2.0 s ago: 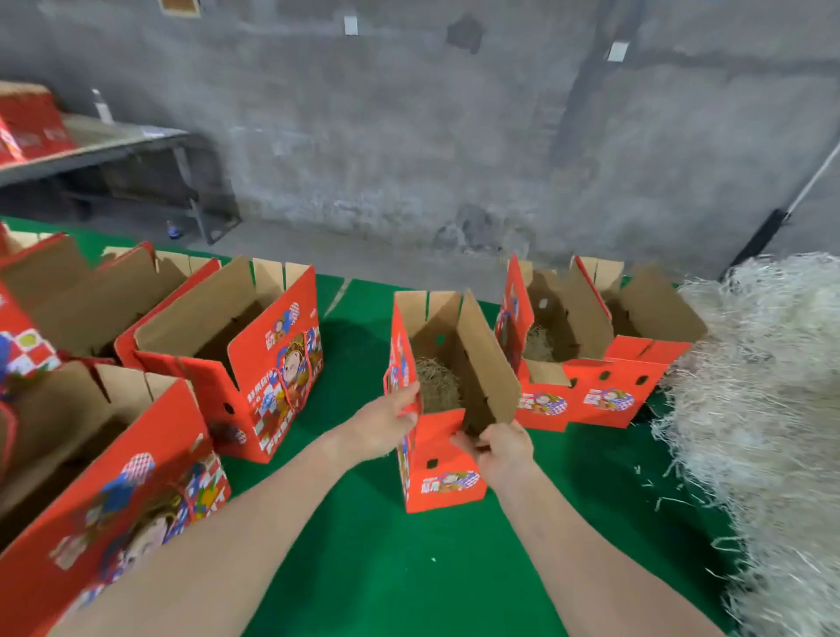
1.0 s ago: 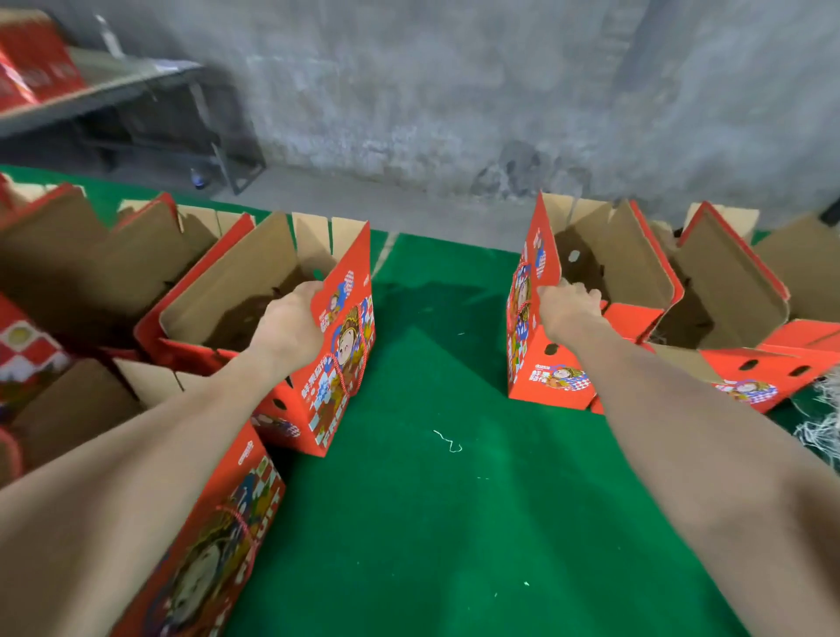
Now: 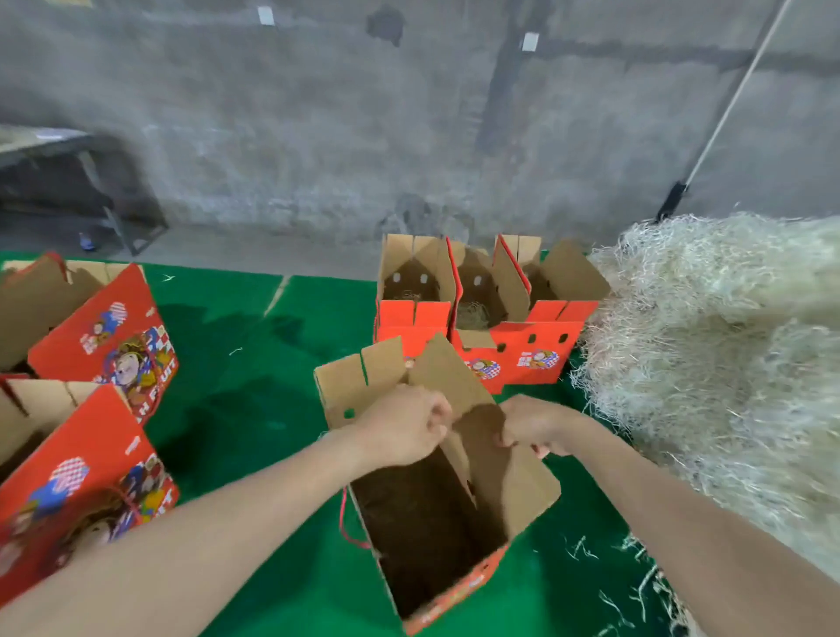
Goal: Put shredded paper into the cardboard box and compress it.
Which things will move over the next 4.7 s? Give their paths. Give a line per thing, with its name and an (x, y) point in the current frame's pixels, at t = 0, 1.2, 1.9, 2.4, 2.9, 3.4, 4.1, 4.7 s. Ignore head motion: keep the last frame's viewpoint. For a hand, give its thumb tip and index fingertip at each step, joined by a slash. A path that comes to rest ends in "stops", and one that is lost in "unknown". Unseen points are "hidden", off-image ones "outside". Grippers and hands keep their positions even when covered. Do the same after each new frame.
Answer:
red cardboard fruit box: (433, 486) outside (505, 625) stops
left hand: (445, 421)/(452, 412) (512, 550)/(511, 561) outside outside outside outside outside outside
right hand: (510, 440)/(502, 441) (661, 559)/(647, 520) outside outside outside outside outside outside

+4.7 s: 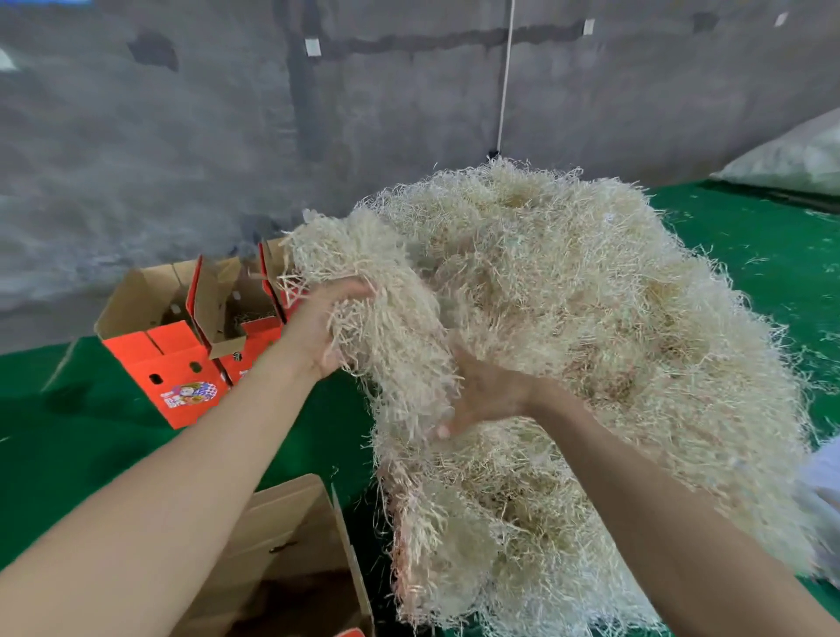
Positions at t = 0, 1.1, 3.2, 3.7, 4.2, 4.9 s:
red cardboard fruit box: (269, 578) (269, 578) (269, 578) (269, 578) (243, 615) outside
clump of shredded paper: (374, 309) (429, 357) hidden hidden (23, 407) outside
left hand: (374, 295)/(370, 289) (433, 397)/(430, 375) unknown
right hand: (429, 441)/(442, 333) (457, 348)/(453, 349) unknown

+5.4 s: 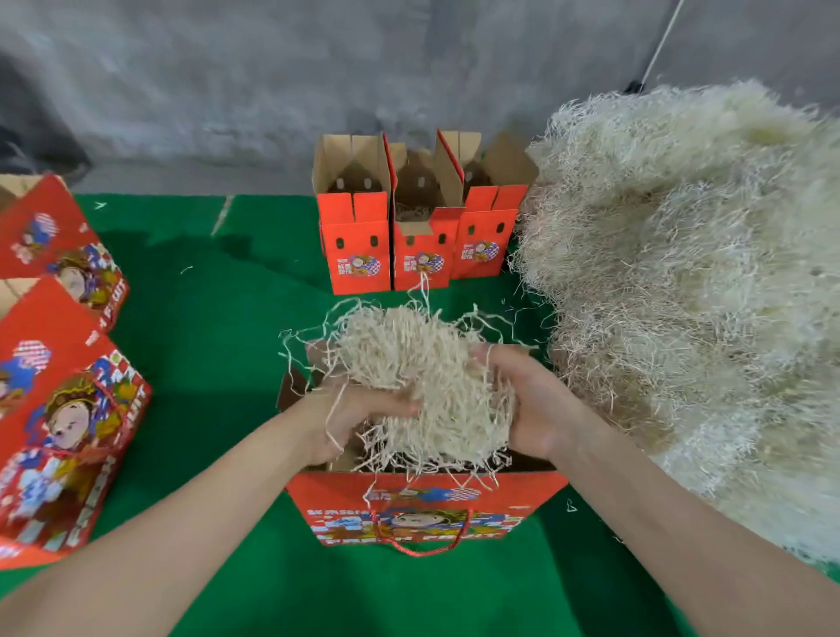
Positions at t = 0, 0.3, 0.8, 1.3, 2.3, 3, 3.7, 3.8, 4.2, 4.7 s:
clump of shredded paper: (420, 384) (435, 398) (427, 407) (411, 404) (411, 406) (423, 418) (428, 404) (431, 405) (429, 407) (437, 422)
left hand: (427, 408)/(414, 401) (378, 367)/(381, 326) (405, 392)/(351, 383) (380, 388)/(377, 379) (385, 388)/(391, 380) (378, 404)/(362, 378) (364, 362)/(368, 359) (360, 382)/(365, 367) (370, 403)/(371, 372) (407, 411)/(412, 366)
right hand: (456, 362)/(438, 363) (485, 376)/(484, 360) (476, 368)/(481, 358) (483, 410)/(455, 381) (446, 409)/(442, 378) (473, 396)/(470, 383) (479, 389)/(479, 385) (473, 398)/(470, 392) (476, 400)/(482, 392) (430, 404)/(461, 371)

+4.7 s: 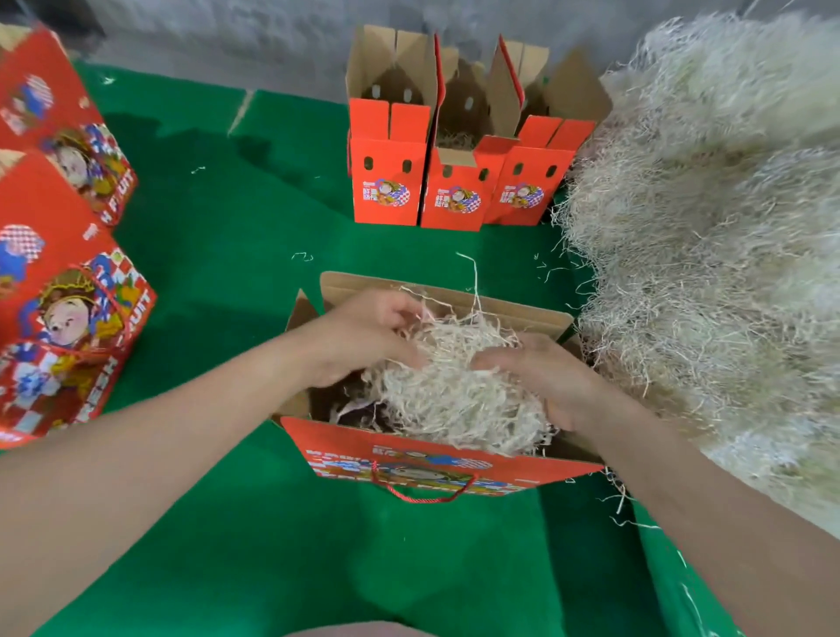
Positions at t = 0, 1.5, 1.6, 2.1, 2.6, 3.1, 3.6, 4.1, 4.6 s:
clump of shredded paper: (457, 384) (417, 359) (425, 358) (420, 364) (420, 349) (433, 356) (428, 371) (440, 380) (440, 395)
left hand: (426, 368)/(438, 317) (373, 333)/(379, 328) (376, 339)/(384, 333) (424, 351)/(406, 338) (433, 371)/(432, 348) (404, 382)/(414, 349) (399, 404)/(406, 348) (433, 425)/(428, 381) (375, 389)/(362, 357)
right hand: (455, 364)/(489, 330) (504, 379)/(493, 368) (493, 375)/(496, 379) (488, 376)/(498, 381) (444, 408)/(434, 360) (491, 373)/(499, 332) (509, 399)/(502, 352) (453, 367)/(476, 345) (505, 373)/(515, 355)

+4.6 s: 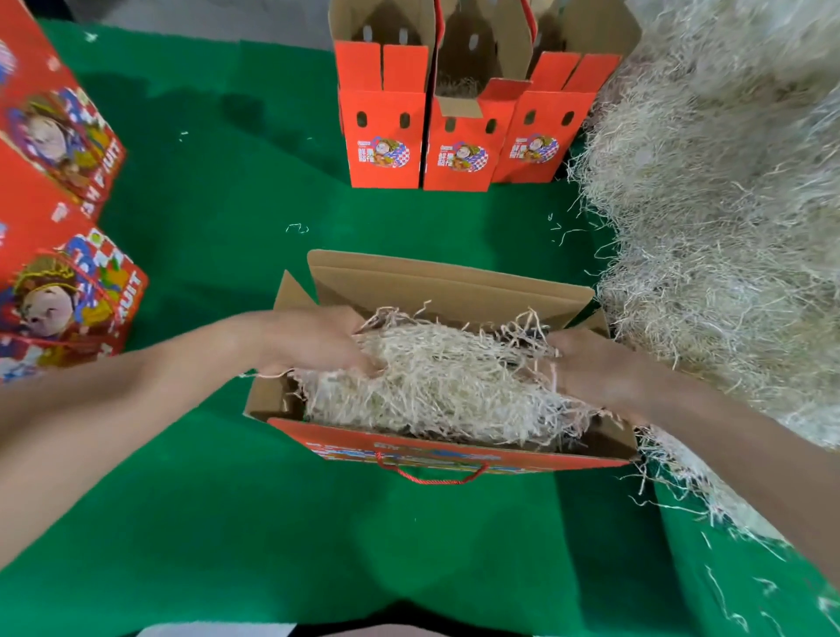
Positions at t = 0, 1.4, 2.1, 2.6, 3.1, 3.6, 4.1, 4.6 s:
clump of shredded paper: (446, 381) (420, 384) (413, 394) (416, 403) (417, 404) (420, 410) stops
left hand: (375, 378)/(360, 341) (396, 389)/(401, 369) (366, 389)/(359, 375) (343, 417)/(343, 407) (358, 417)/(369, 413) (359, 426)/(419, 428) (382, 395)/(407, 395) (362, 399)/(359, 401)
right hand: (517, 356)/(528, 334) (411, 409)/(427, 394) (444, 396)/(453, 373) (465, 432)/(464, 425) (461, 423)/(436, 417) (486, 453)/(469, 449) (462, 396)/(454, 398) (432, 392)/(412, 391)

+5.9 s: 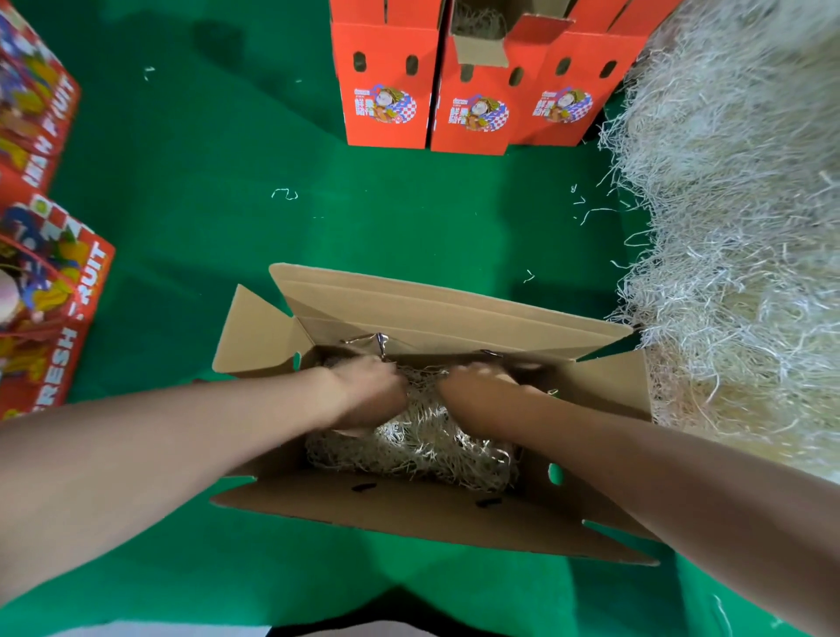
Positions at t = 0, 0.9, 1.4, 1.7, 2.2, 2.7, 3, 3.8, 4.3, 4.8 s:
red cardboard fruit box: (430, 420) (452, 449) (453, 425) (452, 379) (388, 338) (184, 74) outside outside outside outside
clump of shredded paper: (417, 433) (465, 479) (465, 479) (465, 479) (465, 479) (465, 479) (465, 479) (465, 479) hidden hidden
left hand: (380, 402)/(390, 398) (383, 354)/(374, 346) (360, 365)/(359, 355) (369, 327)/(301, 267) (303, 372)/(324, 327) (155, 103)/(120, 36) outside outside unknown
right hand: (463, 400)/(451, 396) (511, 312)/(491, 294) (544, 304)/(570, 319) (520, 284)/(516, 296) (444, 360)/(441, 293) (306, 128)/(313, 119) outside outside outside unknown

